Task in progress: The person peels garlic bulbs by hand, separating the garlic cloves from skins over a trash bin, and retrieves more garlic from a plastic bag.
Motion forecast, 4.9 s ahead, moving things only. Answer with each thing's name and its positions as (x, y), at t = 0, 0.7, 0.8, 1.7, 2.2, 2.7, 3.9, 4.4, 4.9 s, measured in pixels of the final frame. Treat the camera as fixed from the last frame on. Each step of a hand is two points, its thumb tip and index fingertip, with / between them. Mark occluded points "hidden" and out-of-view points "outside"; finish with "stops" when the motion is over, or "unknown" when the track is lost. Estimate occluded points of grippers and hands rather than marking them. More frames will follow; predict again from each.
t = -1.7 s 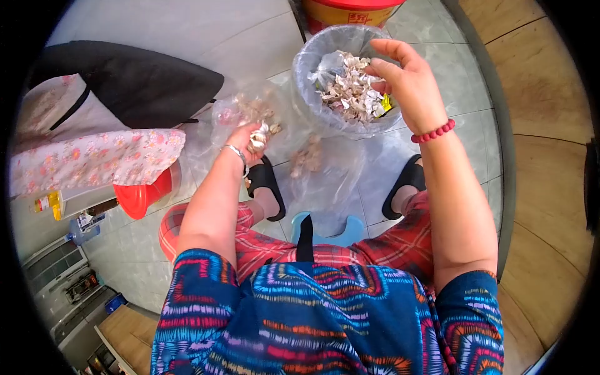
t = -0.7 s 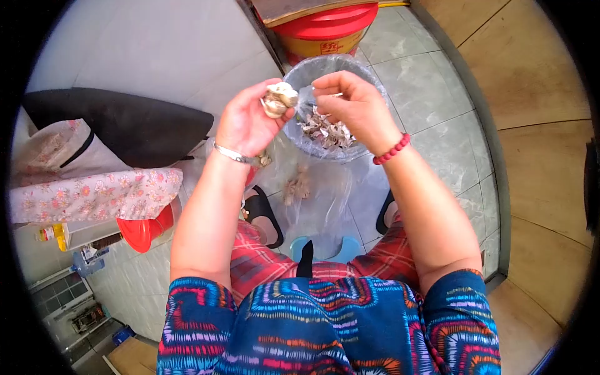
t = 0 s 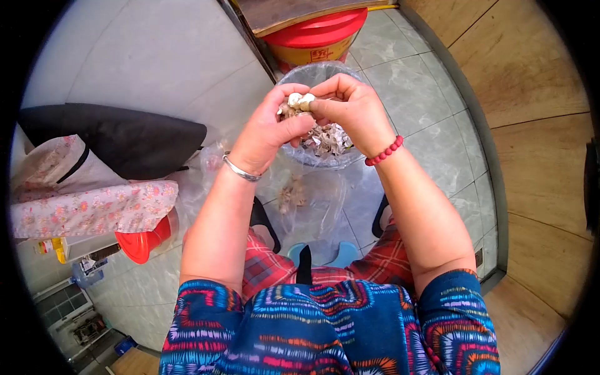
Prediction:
partial garlic bulb: (295, 106) (301, 105) (299, 106) (291, 108) (297, 133) (298, 134) (302, 137) (297, 132) hidden
single garlic clove: hidden hidden hidden (325, 95) (311, 104) (308, 101) (313, 105) (309, 102) (309, 99)
left hand: (307, 114)/(309, 93) (325, 123)/(310, 89) (316, 117)/(303, 89) (302, 110)/(301, 87) (310, 105)/(310, 104) (307, 100)/(308, 100) (306, 102)/(309, 110) (300, 97)/(313, 95) (316, 107)/(314, 95)
right hand: (311, 103)/(314, 95) (321, 100)/(320, 94) (317, 104)/(316, 95) (337, 83)/(329, 83) (319, 98)/(318, 101) (313, 105)/(315, 103) (325, 108)/(331, 112) (329, 96)/(333, 104) (315, 104)/(316, 104)

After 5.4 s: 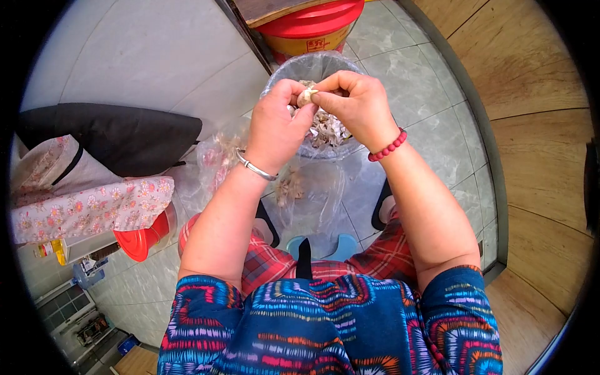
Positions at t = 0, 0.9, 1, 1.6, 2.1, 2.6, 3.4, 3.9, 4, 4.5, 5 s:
single garlic clove: (307, 97) (314, 96) (313, 96) (309, 91) (310, 89) (316, 95) (319, 100) (308, 94) stops
left hand: (315, 104)/(308, 96) (312, 100)/(316, 95) (308, 98)/(315, 94) (296, 92)/(308, 91) (305, 94)/(310, 90) (309, 97)/(311, 96) (319, 105)/(319, 95) (304, 95)/(314, 88) (305, 96)/(315, 89) (304, 96)/(315, 92) (311, 103)/(309, 92)
right hand: (316, 96)/(319, 94) (323, 93)/(325, 93) (323, 93)/(325, 93) (321, 93)/(319, 93) (318, 90)/(317, 89) (325, 84)/(324, 91) (324, 88)/(325, 95) (321, 96)/(319, 92) (321, 97)/(320, 95) (324, 94)/(324, 89) (317, 105)/(317, 93)

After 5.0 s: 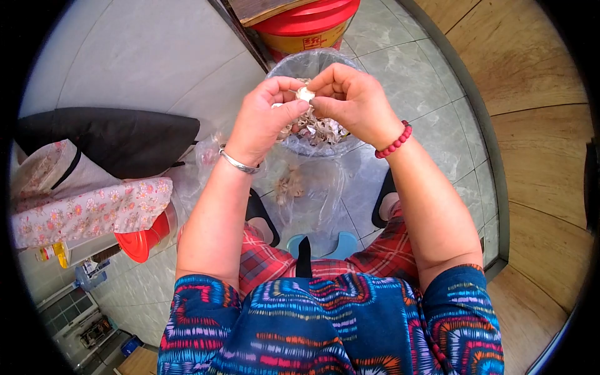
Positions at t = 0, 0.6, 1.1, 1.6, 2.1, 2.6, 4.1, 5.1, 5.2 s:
left hand: (306, 101)/(304, 89) (309, 104)/(310, 92) (304, 97)/(309, 91) (302, 99)/(303, 97) (301, 98)/(305, 96) (288, 95)/(305, 93) (290, 94)/(303, 92) (298, 97)/(310, 99) (292, 94)/(306, 95)
right hand: (313, 103)/(313, 91) (315, 96)/(318, 94) (320, 92)/(319, 92) (317, 96)/(318, 92) (320, 94)/(316, 92) (315, 93)/(312, 92) (319, 85)/(319, 85) (317, 97)/(312, 89) (319, 95)/(312, 87)

